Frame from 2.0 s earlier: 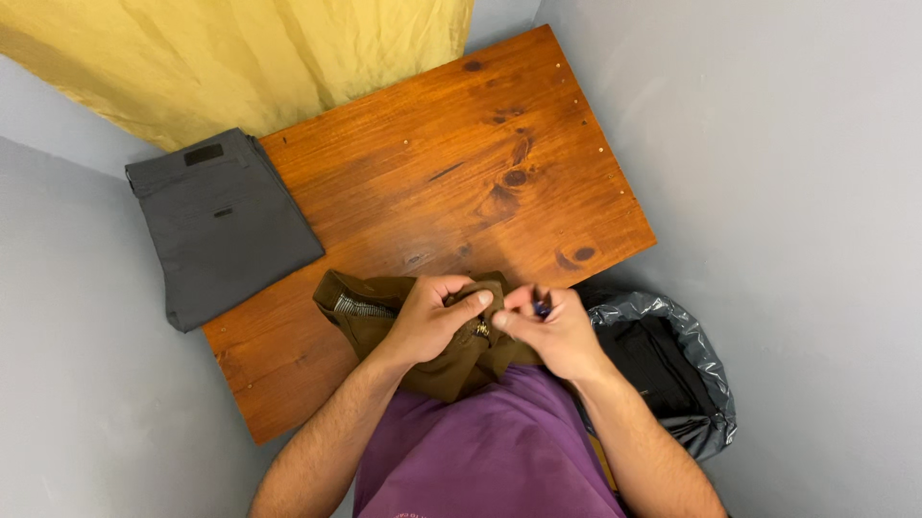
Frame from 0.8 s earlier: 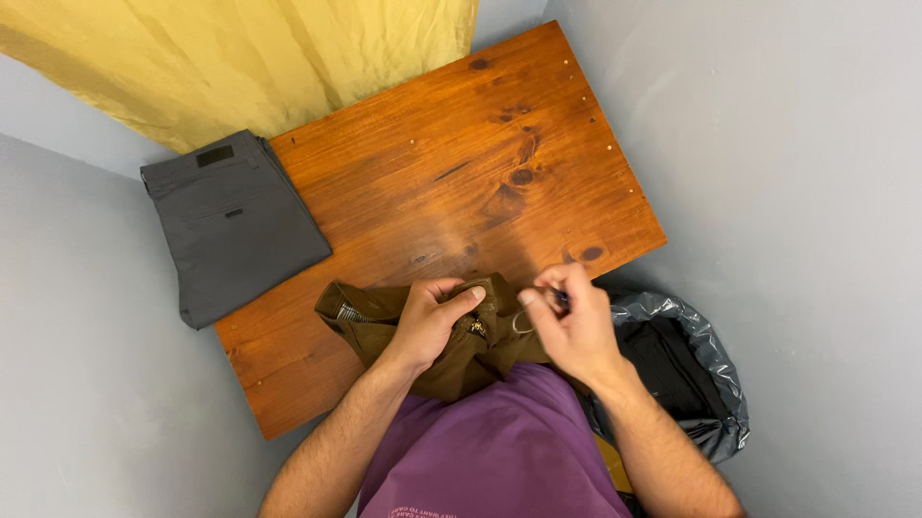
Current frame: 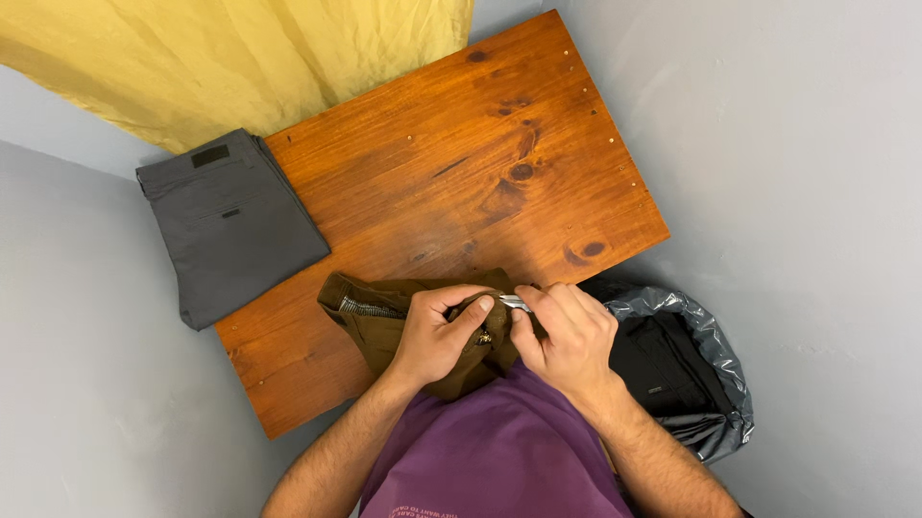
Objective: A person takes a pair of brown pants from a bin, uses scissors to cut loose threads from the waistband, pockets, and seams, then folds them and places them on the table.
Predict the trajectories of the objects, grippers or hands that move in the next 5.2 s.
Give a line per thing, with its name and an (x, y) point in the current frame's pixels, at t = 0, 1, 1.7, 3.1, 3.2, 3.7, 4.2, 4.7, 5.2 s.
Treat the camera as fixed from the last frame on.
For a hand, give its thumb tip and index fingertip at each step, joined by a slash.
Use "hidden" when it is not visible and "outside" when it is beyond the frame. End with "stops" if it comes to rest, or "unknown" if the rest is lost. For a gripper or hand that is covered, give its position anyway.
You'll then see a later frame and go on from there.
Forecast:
brown pants: (464, 357) (462, 361) (458, 348) (500, 336) (503, 334) (469, 342) (428, 442) (440, 496) (498, 489)
blue thread snips with cord: (521, 305) (539, 313) (520, 317) (612, 207) (613, 201) (627, 204) stops
left hand: (492, 303)/(505, 300) (498, 316)/(508, 320) (491, 308)/(502, 303) (491, 339)/(496, 352) (497, 344)/(497, 359) (547, 466)/(537, 462) (450, 514)/(448, 456) (460, 461)/(462, 443) (514, 459)/(516, 451)
right hand: (514, 316)/(516, 303) (512, 316)/(507, 315) (511, 322)/(514, 305) (606, 220)/(617, 200) (599, 218)/(623, 200) (546, 457)/(457, 372) (470, 441)/(491, 440) (489, 492)/(526, 484) (538, 495)/(532, 501)

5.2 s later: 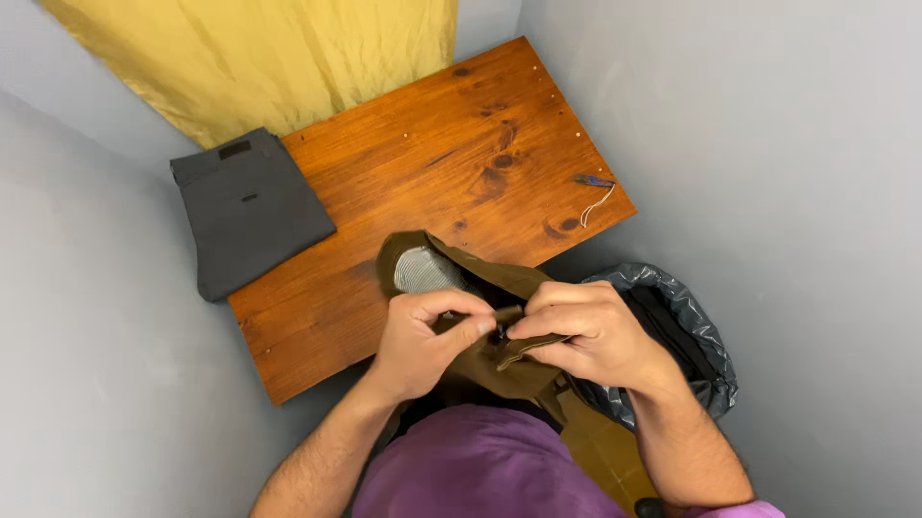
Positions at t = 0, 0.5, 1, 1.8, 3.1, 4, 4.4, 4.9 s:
brown pants: (483, 345) (484, 310) (494, 311) (511, 299) (496, 308) (448, 270) (409, 216) (420, 238)
left hand: (496, 327)/(498, 319) (524, 313)/(526, 296) (517, 305)/(506, 316) (542, 348)/(540, 330) (529, 326)/(533, 335) (342, 303)/(259, 344) (287, 196)/(227, 220) (366, 232)/(352, 214)
right hand: (516, 342)/(511, 344) (526, 324)/(530, 329) (545, 321)/(554, 327) (550, 337)/(555, 332) (545, 320)/(547, 321) (560, 212)/(630, 172) (455, 118)/(504, 88) (437, 170)/(433, 132)

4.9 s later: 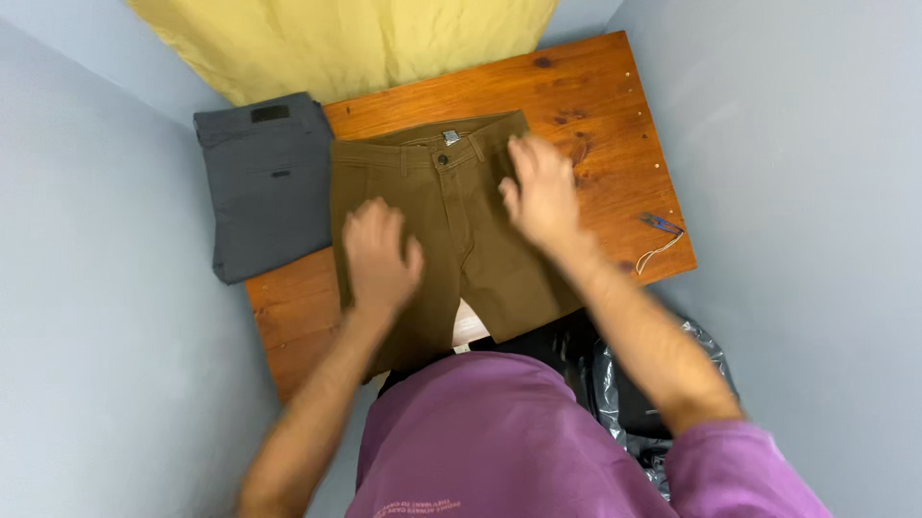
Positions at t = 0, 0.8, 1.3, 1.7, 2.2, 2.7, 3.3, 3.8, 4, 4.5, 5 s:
left hand: (412, 244)/(401, 221) (461, 288)/(459, 284) (463, 256)/(461, 255) (483, 213)/(484, 198) (477, 217)/(476, 218) (361, 295)/(366, 328) (345, 331)/(344, 334) (482, 218)/(479, 207) (486, 216)/(485, 210) (391, 205)/(387, 199) (412, 312)/(412, 313)
right hand: (504, 187)/(511, 144) (513, 325)/(524, 263) (514, 319)/(524, 265) (512, 311)/(524, 262) (514, 308)/(525, 261) (518, 291)/(525, 257) (548, 269)/(556, 236) (549, 265)/(558, 229) (549, 265)/(558, 229) (549, 265)/(558, 231) (530, 269)/(523, 260)

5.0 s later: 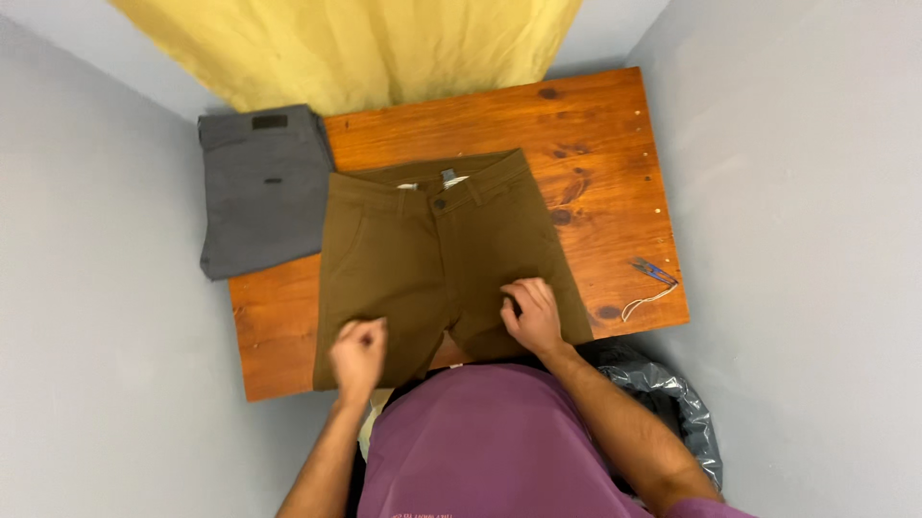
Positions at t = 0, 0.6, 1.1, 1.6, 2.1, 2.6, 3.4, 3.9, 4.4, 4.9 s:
blue thread snips with cord: (654, 272) (654, 272) (654, 272) (654, 272) (643, 272) (599, 269) (456, 300) (455, 303) (469, 301) (466, 303)
left hand: (381, 330)/(382, 332) (452, 296)/(446, 302) (456, 296)/(449, 293) (446, 300)/(444, 305) (448, 302)/(448, 299) stops
right hand: (504, 301)/(497, 290) (498, 290)/(496, 290) (497, 292)/(498, 290) (497, 293)/(495, 291) (632, 285)/(649, 260) (600, 280)/(599, 264) (457, 310)/(456, 297) (455, 310)/(454, 300) (467, 310)/(466, 295) (464, 312)/(462, 296)

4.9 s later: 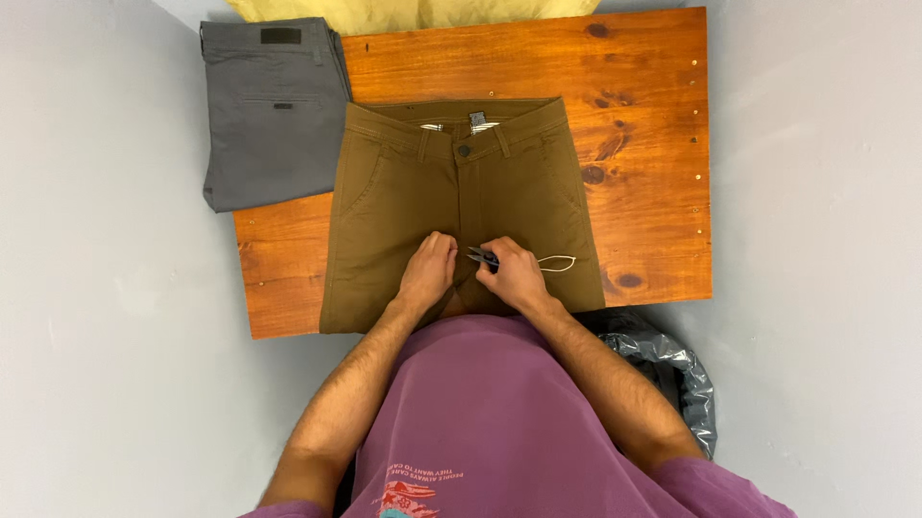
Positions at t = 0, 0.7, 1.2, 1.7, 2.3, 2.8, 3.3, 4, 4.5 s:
brown pants: (461, 219) (461, 219) (461, 219) (461, 219) (452, 225) (428, 250) (444, 264) (528, 302) (539, 308)
blue thread snips with cord: (484, 258) (481, 254) (475, 257) (489, 241) (489, 220) (489, 199) (650, 426) outside (734, 489)
left hand: (458, 253)/(459, 249) (461, 252)/(463, 247) (461, 254)/(463, 250) (472, 279)/(444, 275) (466, 278)/(457, 300) (434, 288)/(413, 305) (475, 365)/(479, 338) (576, 401)/(567, 398) (601, 417)/(600, 385)
right hand: (481, 267)/(480, 250) (479, 264)/(477, 249) (472, 262)/(469, 252) (476, 250)/(485, 238) (457, 197)/(456, 154) (461, 218)/(472, 203) (536, 364)/(533, 321) (715, 467)/(695, 396) (691, 441)/(690, 396)

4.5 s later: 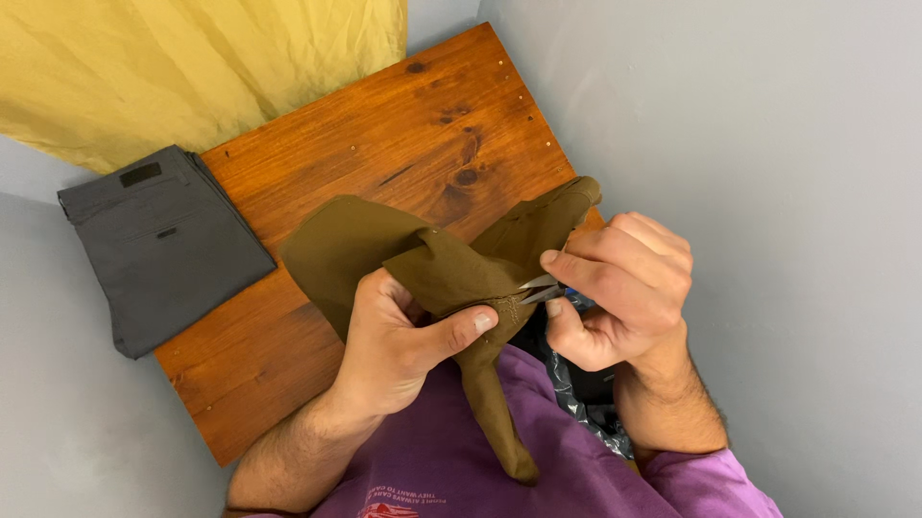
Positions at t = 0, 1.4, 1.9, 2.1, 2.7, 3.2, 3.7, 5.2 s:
brown pants: (449, 285) (444, 262) (451, 254) (452, 250) (448, 244) (444, 242) (444, 241) (436, 244)
blue thread snips with cord: (559, 292) (577, 302) (573, 274) (562, 273) (541, 274) (540, 268) (543, 265) (586, 252)
left hand: (493, 318)/(486, 297) (495, 292)/(486, 276) (491, 285)/(485, 277) (487, 285)/(486, 272) (482, 279)/(476, 274) (482, 276)/(479, 269) (485, 279)/(482, 272) (483, 285)/(475, 280)
right hand: (557, 297)/(551, 271) (527, 278)/(528, 291) (561, 292)/(556, 260) (552, 283)/(556, 262) (537, 278)/(541, 265) (533, 273)/(539, 261) (533, 269)/(541, 255) (571, 254)/(582, 235)

